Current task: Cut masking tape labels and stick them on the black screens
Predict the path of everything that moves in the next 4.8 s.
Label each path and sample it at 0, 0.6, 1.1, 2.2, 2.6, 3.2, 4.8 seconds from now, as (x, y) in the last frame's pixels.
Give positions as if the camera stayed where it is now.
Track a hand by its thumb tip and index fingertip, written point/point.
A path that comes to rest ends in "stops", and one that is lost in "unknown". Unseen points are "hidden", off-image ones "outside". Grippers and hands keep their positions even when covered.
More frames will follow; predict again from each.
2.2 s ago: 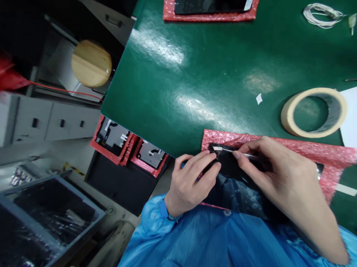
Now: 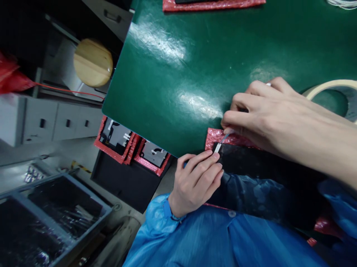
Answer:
metal tweezers: (228, 135) (229, 136) (244, 157) (231, 137) (231, 137) (255, 128) (330, 188)
small masking tape label: (218, 148) (218, 149) (224, 162) (218, 148) (217, 149) hidden (218, 146)
left hand: (219, 167)/(221, 166) (218, 165)/(231, 167) (220, 172)/(229, 173) (218, 175)/(222, 162) (219, 174)/(221, 158) (218, 174)/(222, 151) (212, 171)/(219, 165)
right hand: (220, 125)/(231, 130) (221, 127)/(230, 129) (255, 155)/(244, 150) (231, 130)/(234, 130) (231, 128)/(237, 128) (256, 125)/(257, 121) outside

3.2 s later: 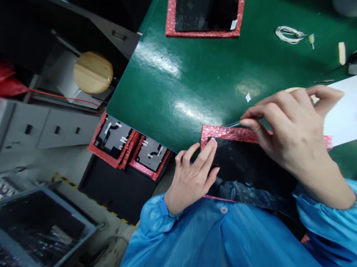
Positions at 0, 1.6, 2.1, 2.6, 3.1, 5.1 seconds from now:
metal tweezers: (240, 122) (280, 154) stops
blue pen: hidden (355, 170) (272, 147) (260, 149) (256, 147) hidden
left hand: (213, 164)/(215, 144) (207, 159)/(213, 153) (210, 160)/(212, 139) (208, 159)/(211, 147) (207, 158)/(209, 146) (212, 161)/(208, 144)
right hand: (239, 118)/(241, 117) (328, 170)/(311, 173) (215, 137)/(223, 142) (213, 136)/(232, 146) (213, 137)/(229, 145) unknown

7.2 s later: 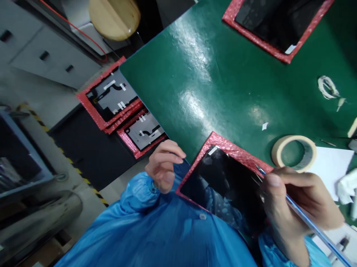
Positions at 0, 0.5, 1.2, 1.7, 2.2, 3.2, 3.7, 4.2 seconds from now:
black screen on pink bubble wrap: (230, 191) (230, 191) (235, 195) (222, 183) (216, 169) (233, 180) (225, 171) (212, 169)
metal tweezers: (258, 179) (258, 179) (265, 187) (315, 215) (342, 254) stops
blue pen: (304, 217) (353, 266) outside stops
small masking tape label: (213, 151) (213, 151) (212, 150) (200, 141) (194, 128) (190, 135) (194, 130) (183, 131)
left hand: (175, 174)/(183, 163) (176, 155)/(182, 164) (206, 198)/(205, 179) (187, 181)/(186, 165) (180, 154)/(180, 144) (174, 172)/(180, 158) (176, 155)/(172, 152) (174, 154)/(174, 148)

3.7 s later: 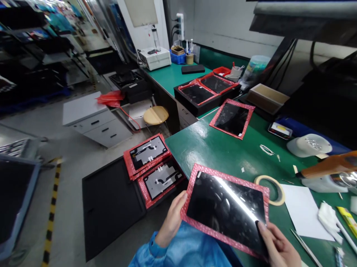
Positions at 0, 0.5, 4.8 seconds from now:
black screen on pink bubble wrap: (226, 210) (216, 207) (232, 212)
small masking tape label: (199, 174) (192, 174) (209, 167)
left hand: (187, 194)/(184, 191) (187, 191)/(186, 187) (203, 188)/(212, 183)

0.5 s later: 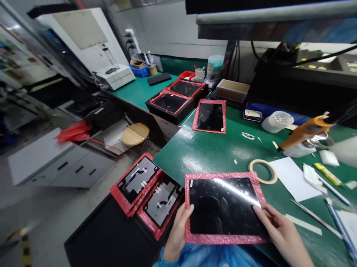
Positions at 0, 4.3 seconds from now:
black screen on pink bubble wrap: (224, 206) (245, 204)
small masking tape label: (191, 183) (205, 171)
left hand: (192, 203)/(190, 199) (207, 196)/(213, 185)
right hand: (251, 209)/(250, 211) (262, 208)/(249, 202)

